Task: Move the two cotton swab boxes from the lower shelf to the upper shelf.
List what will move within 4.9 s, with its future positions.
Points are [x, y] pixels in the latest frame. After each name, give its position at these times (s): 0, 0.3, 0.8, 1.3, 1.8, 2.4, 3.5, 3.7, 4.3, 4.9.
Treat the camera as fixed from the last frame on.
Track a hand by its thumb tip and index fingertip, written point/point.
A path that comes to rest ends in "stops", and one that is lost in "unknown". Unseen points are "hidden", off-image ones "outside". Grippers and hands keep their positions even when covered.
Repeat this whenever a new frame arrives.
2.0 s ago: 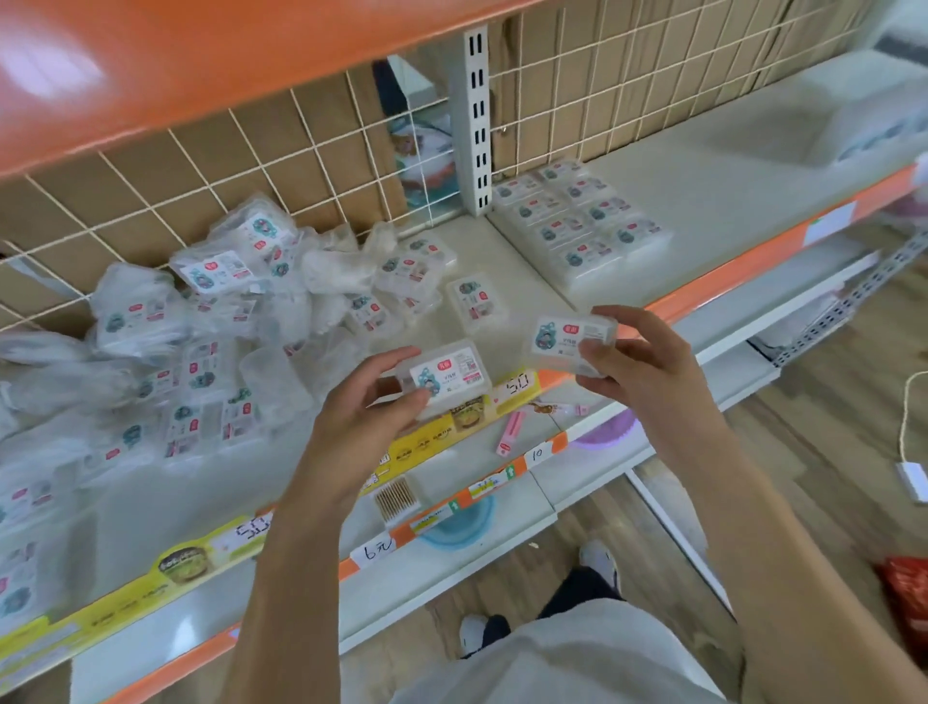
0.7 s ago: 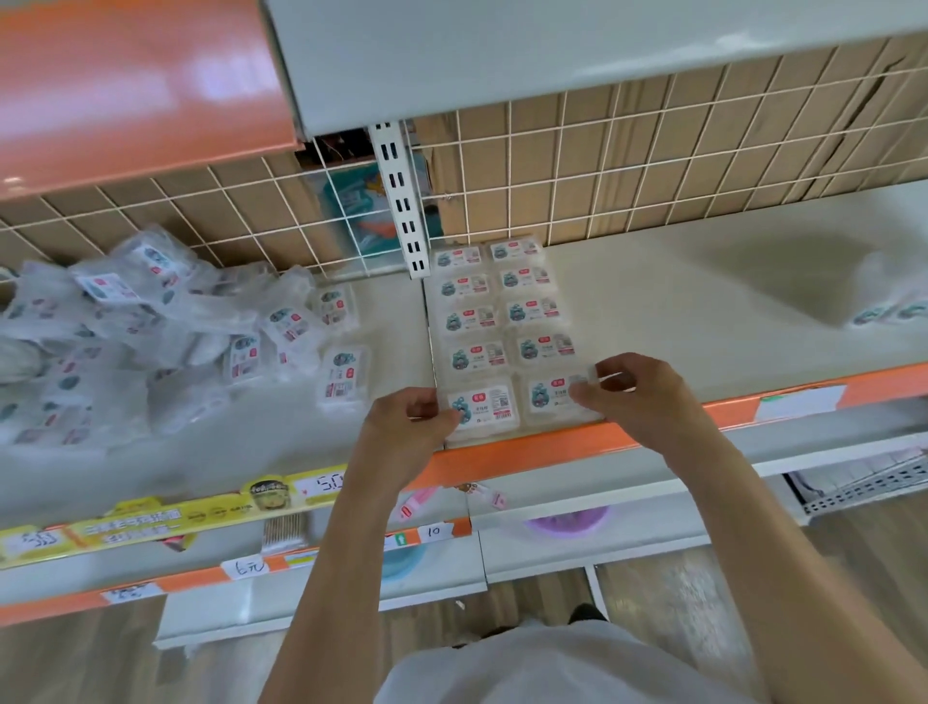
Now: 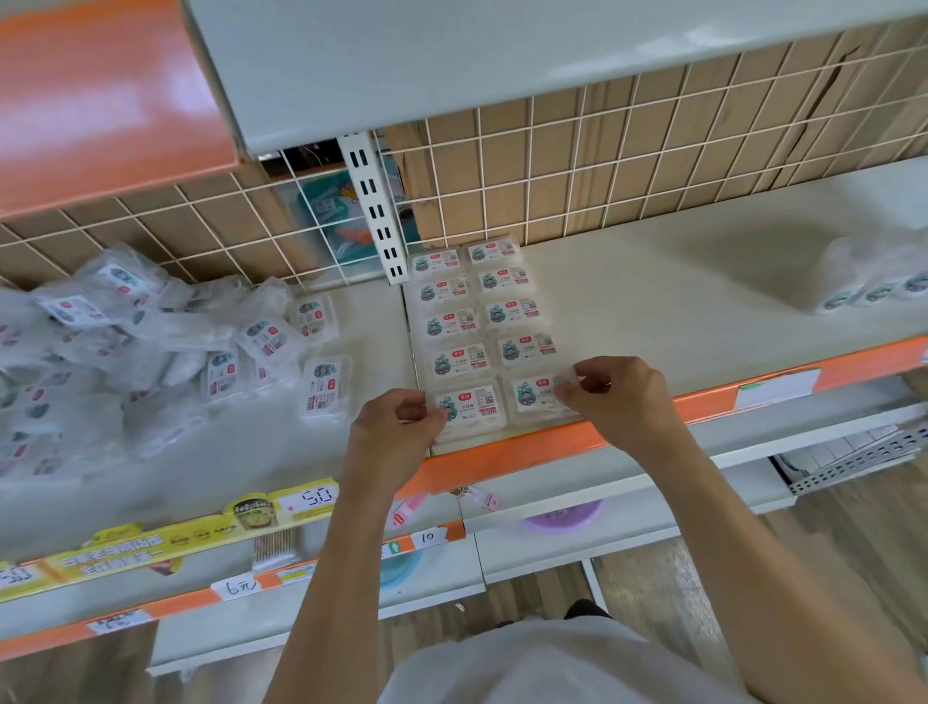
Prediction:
clear cotton swab box with label: hidden hidden hidden hidden hidden [52, 461] [52, 461] [39, 485] [56, 478] [35, 476]
left hand: [443, 407]/[433, 397] [445, 403]/[430, 390] [445, 403]/[427, 394] [399, 427]/[382, 408] [169, 546]/[149, 504] outside outside outside outside outside
right hand: [560, 382]/[581, 385] [559, 379]/[578, 382] [560, 382]/[580, 397] [478, 430]/[494, 390] [243, 536]/[261, 457] outside [2, 546]/[20, 513] outside/[1, 521] outside/[64, 489] outside/[10, 472]

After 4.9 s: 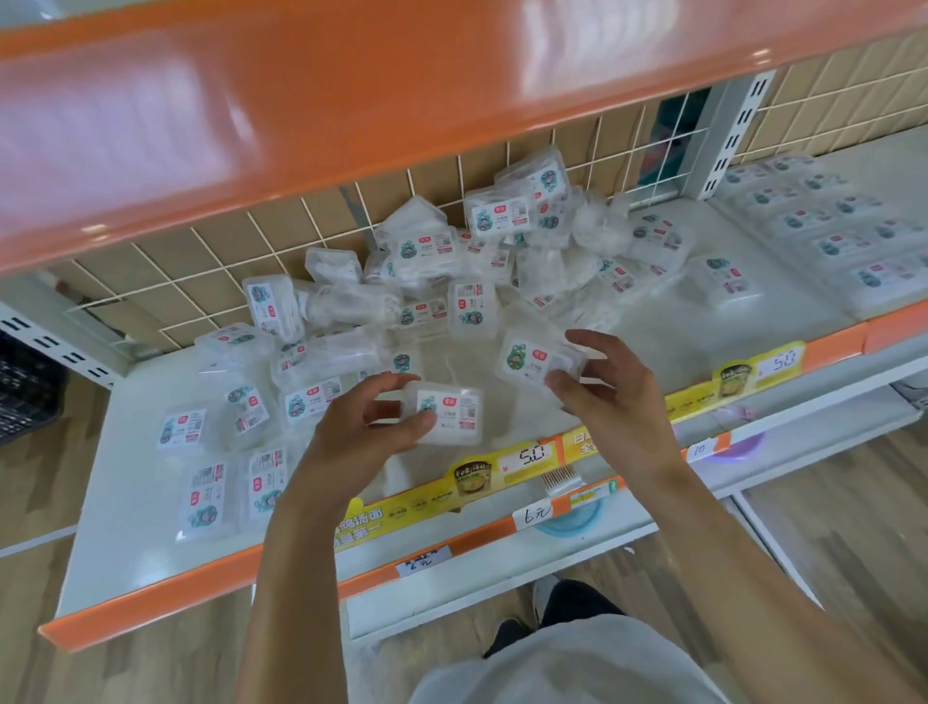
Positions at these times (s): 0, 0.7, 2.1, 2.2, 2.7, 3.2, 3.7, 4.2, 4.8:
clear cotton swab box with label: [444, 414] [650, 356] outside outside outside [866, 144] [838, 147] stops
clear cotton swab box with label: [538, 360] [784, 364] outside outside outside [910, 163] [878, 157] [872, 154] [847, 150]
left hand: [431, 414]/[423, 378] [631, 357]/[622, 329] outside outside outside/[908, 123] [881, 133]/[846, 128] [846, 141]/[822, 127] [854, 144]/[828, 137] [863, 151]/[827, 138]
right hand: [552, 376]/[567, 342] [838, 370]/[845, 340] outside outside outside outside outside outside/[926, 116] [908, 129]/[895, 124]

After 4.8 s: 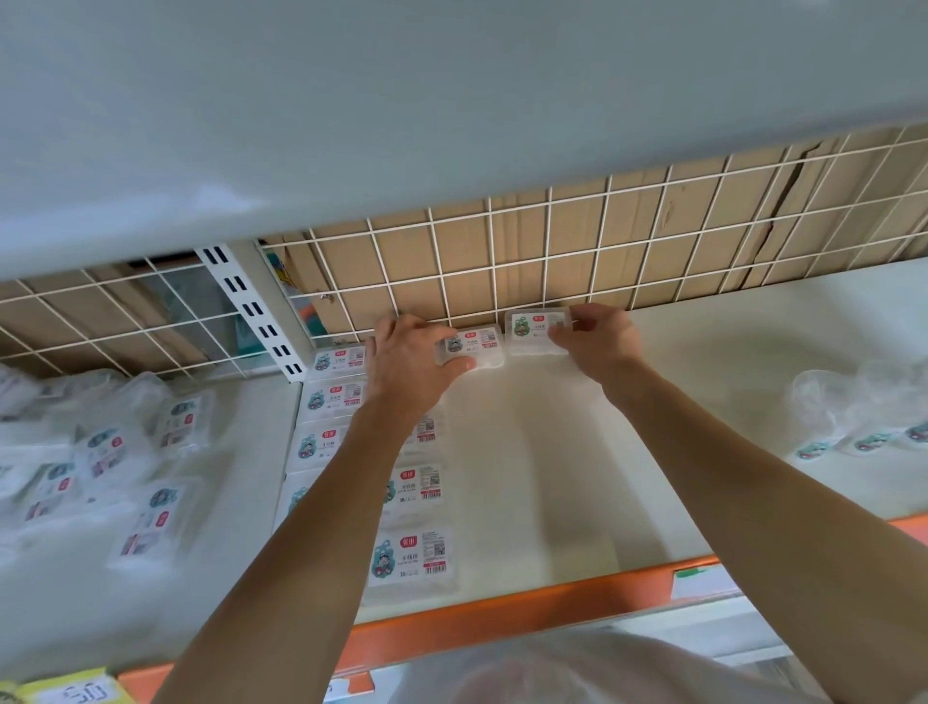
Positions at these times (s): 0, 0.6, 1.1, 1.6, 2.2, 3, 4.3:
clear cotton swab box with label: [152, 523] [152, 523] [152, 523] [152, 523] [152, 523] hidden [86, 569]
left hand: [472, 352]/[452, 324] [472, 351]/[452, 325] [469, 394]/[443, 374] [361, 615]/[316, 584] outside outside outside
right hand: [555, 326]/[557, 314] [560, 323]/[565, 329] [552, 407]/[553, 376] [451, 630]/[421, 528] outside [13, 610]/[62, 531] [28, 591]/[122, 521]

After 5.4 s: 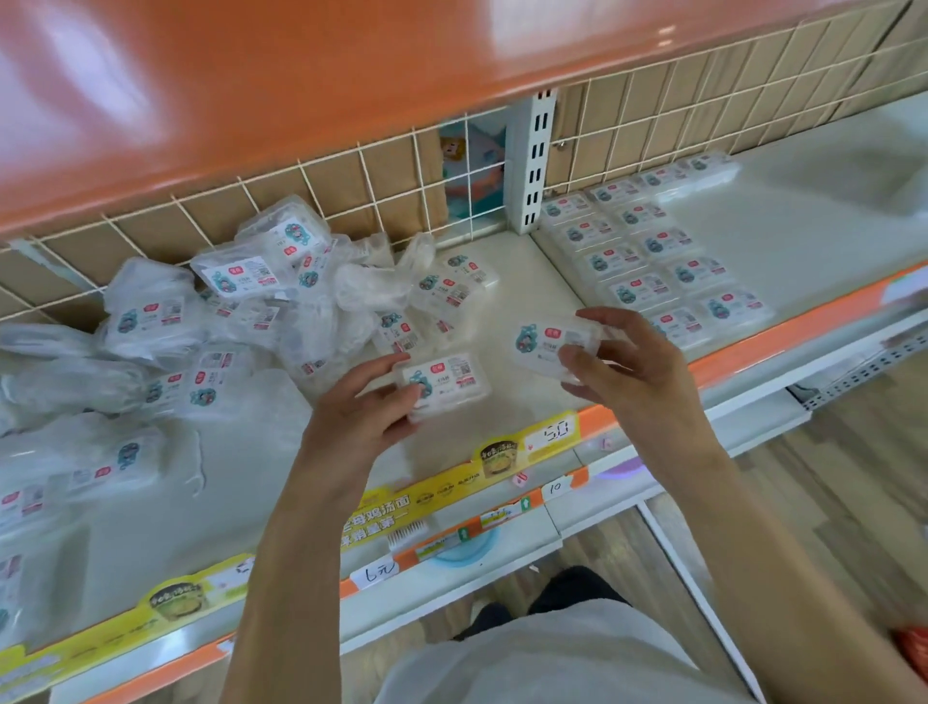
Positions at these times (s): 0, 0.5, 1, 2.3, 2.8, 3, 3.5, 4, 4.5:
clear cotton swab box with label: [441, 382] [619, 323] [812, 266] [727, 186] [711, 193] [709, 194] [716, 192] [716, 190] [763, 175]
clear cotton swab box with label: [554, 345] [759, 319] [908, 243] [784, 184] [752, 186] [749, 186] [744, 182] [749, 180] [808, 159]
left hand: [416, 393]/[412, 360] [591, 331]/[584, 298] [790, 276]/[771, 245] [721, 181]/[690, 164] [704, 191]/[669, 172] [702, 193]/[669, 174] [707, 188]/[680, 192] [713, 193]/[679, 192] [779, 226]/[739, 222]
right hand: [567, 353]/[577, 322] [790, 326]/[801, 292] outside [797, 170]/[790, 163] [770, 166]/[759, 166] [768, 166]/[757, 167] [758, 160]/[756, 171] [765, 172]/[759, 181] [827, 196]/[795, 185]

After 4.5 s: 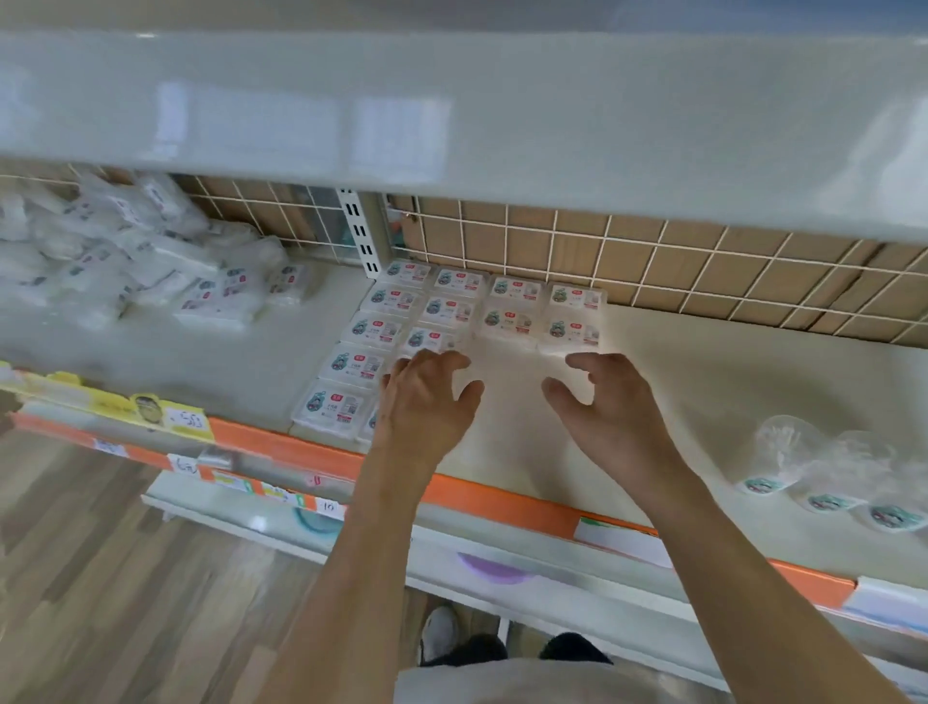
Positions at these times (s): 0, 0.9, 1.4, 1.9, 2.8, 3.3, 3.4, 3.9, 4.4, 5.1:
clear cotton swab box with label: hidden hidden hidden outside outside outside outside outside outside [73, 403]
clear cotton swab box with label: hidden hidden hidden outside outside outside outside outside outside [47, 507]
left hand: [478, 378]/[468, 356] [1, 467]/outside outside outside outside outside outside outside outside [68, 389]/[98, 370]
right hand: [549, 380]/[567, 356] [48, 474]/[85, 424] outside outside outside outside outside outside outside [42, 523]/[59, 504]

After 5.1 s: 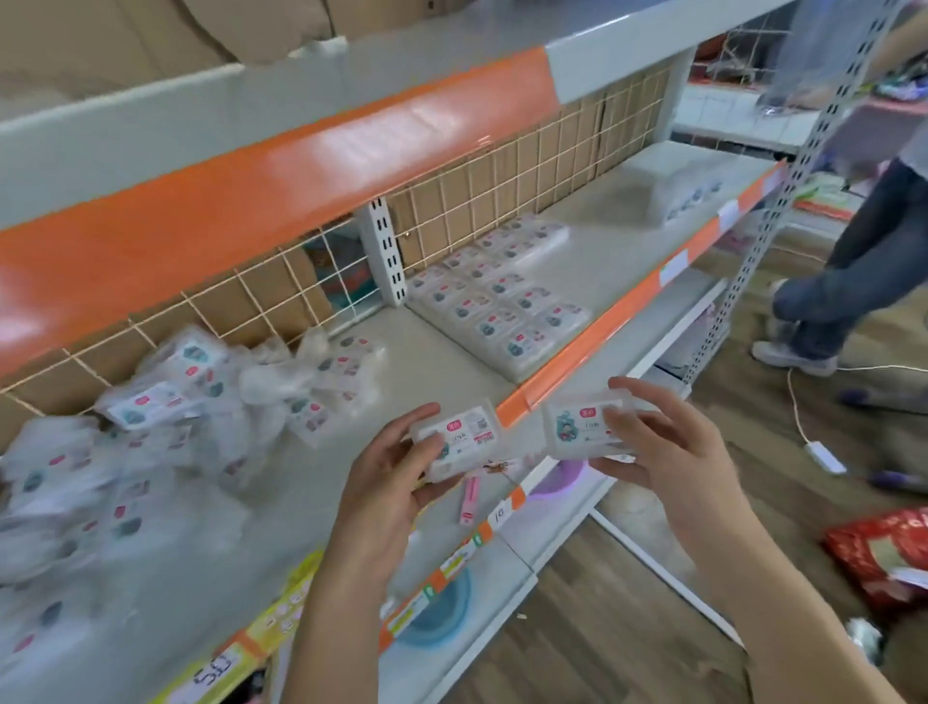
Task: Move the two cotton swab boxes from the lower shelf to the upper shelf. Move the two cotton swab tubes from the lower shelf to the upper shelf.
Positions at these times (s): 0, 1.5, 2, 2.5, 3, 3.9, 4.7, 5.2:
clear cotton swab box with label: [460, 440] [588, 229] [571, 245] [575, 240] [564, 237] [573, 228] [588, 225] hidden
clear cotton swab box with label: [587, 425] [630, 215] [624, 223] [607, 228] [583, 230] [583, 227] [618, 205] hidden
left hand: [440, 441]/[441, 410] [570, 240]/[560, 232] [549, 255]/[537, 256] [572, 267]/[548, 255] [557, 267]/[544, 255] [561, 254]/[543, 249] [556, 357]/[525, 356] [466, 594]/[407, 607]
right hand: [612, 410]/[608, 387] [628, 216]/[621, 208] [616, 223]/[607, 216] [600, 229]/[591, 221] [578, 225]/[577, 225] [580, 225]/[580, 228] [585, 301]/[555, 296] [502, 532]/[447, 509]

